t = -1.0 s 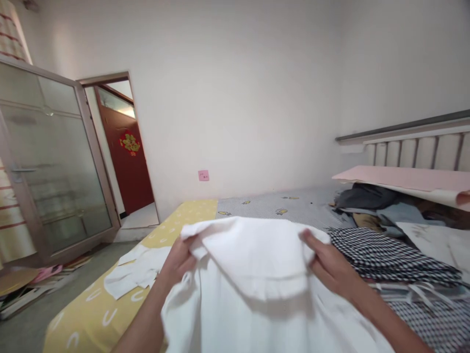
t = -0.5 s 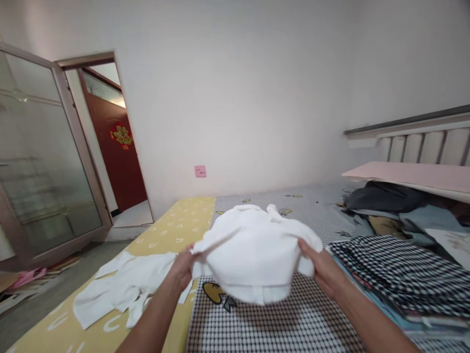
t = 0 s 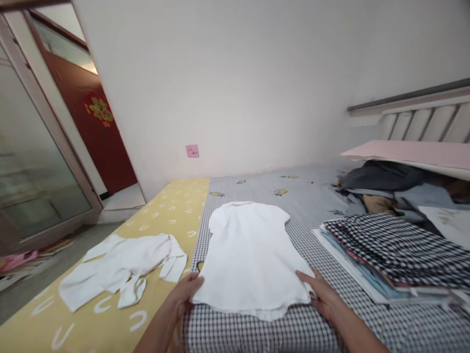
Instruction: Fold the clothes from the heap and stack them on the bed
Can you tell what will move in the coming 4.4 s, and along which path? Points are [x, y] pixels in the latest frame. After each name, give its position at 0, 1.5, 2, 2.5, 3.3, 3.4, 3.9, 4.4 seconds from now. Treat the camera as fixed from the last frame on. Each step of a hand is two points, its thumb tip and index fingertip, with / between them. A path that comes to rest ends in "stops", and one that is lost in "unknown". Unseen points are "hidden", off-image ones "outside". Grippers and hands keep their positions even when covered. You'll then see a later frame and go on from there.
left hand: [208, 277]/[202, 275] [193, 325]/[186, 329] [211, 228]/[208, 230] [220, 237]/[223, 228] [222, 272]/[217, 259] [222, 274]/[216, 261] [216, 286]/[216, 272] [242, 272]/[245, 259]
right hand: [295, 269]/[300, 261] [240, 286]/[235, 271] unknown

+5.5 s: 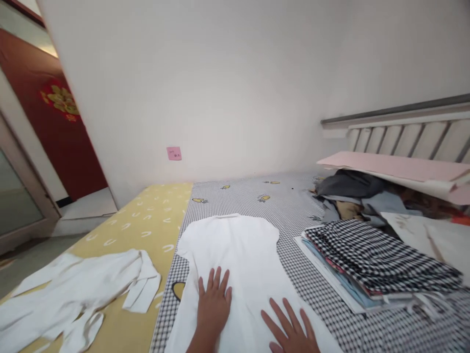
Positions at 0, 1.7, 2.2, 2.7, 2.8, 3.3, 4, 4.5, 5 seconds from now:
white short-sleeved shirt: [239, 279] [247, 272] [253, 265] [252, 289] [253, 293] [254, 283] [252, 264] stops
right hand: [270, 332]/[259, 309] [172, 273]/[174, 266] [207, 240]/[208, 233] [239, 255]/[242, 245] [243, 271]/[244, 259] [258, 343]/[253, 312] [250, 311]/[239, 303] [235, 256]/[226, 253] [216, 218]/[221, 215]

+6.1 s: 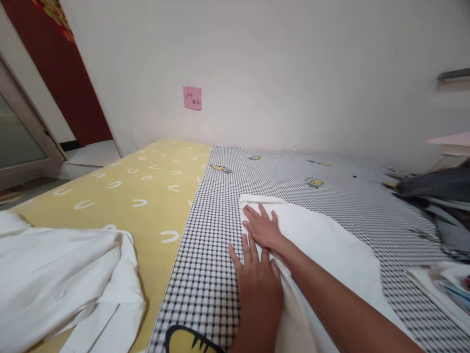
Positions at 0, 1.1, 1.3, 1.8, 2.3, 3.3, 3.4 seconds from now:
white short-sleeved shirt: [312, 260] [311, 288] [306, 282] [306, 286] [313, 300] [308, 317] [308, 313]
left hand: [273, 257]/[265, 241] [263, 254]/[262, 234] [263, 254]/[262, 233] [264, 254]/[262, 233] [265, 253]/[261, 233] outside outside
right hand: [246, 217]/[242, 209] [343, 238]/[337, 238] [314, 236]/[309, 229] [315, 227]/[305, 219] [390, 295]/[363, 279] outside outside

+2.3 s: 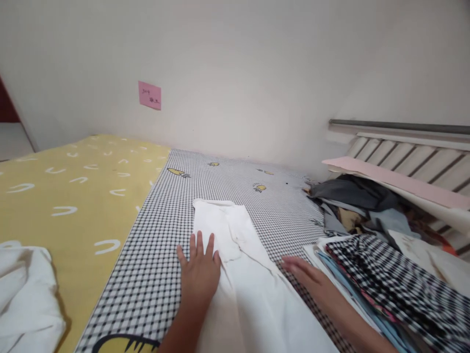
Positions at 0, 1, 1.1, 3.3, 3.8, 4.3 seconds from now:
white short-sleeved shirt: [246, 284] [248, 306] [248, 303] [220, 281] [223, 306] [223, 306]
left hand: [212, 253]/[211, 235] outside/[248, 326] outside/[259, 340] [216, 225]/[213, 227] [239, 267]/[242, 251] outside
right hand: [288, 266]/[279, 260] [318, 348]/[311, 327] outside/[314, 335] unknown

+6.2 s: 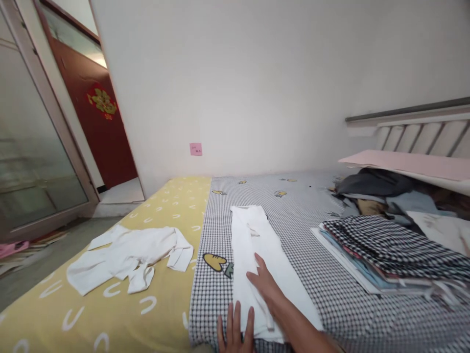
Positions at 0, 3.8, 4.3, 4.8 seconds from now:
right hand: [249, 271]/[254, 252] [232, 215]/[233, 208] [299, 246]/[296, 243] [331, 332]/[307, 300]

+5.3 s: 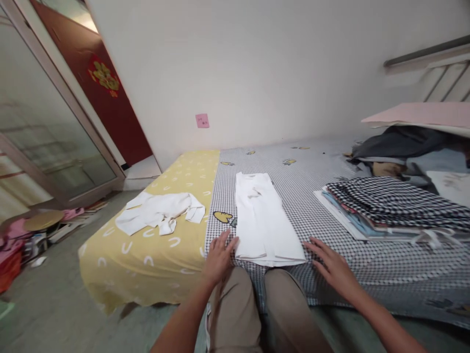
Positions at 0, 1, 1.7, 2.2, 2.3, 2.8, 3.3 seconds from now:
white short-sleeved shirt: [261, 218] [261, 218] [261, 218] [259, 221] [258, 229] [261, 249] [258, 231]
left hand: [226, 252]/[237, 241] [235, 248]/[246, 232] [233, 255]/[246, 240] [244, 247]/[249, 243] [244, 264]/[249, 257] [243, 301]/[244, 286] [243, 230]/[245, 245]
right hand: [314, 258]/[303, 243] [300, 256]/[282, 235] [290, 251]/[280, 236] [282, 254]/[276, 248] [286, 266]/[279, 262] [303, 311]/[292, 303] [296, 232]/[291, 240]

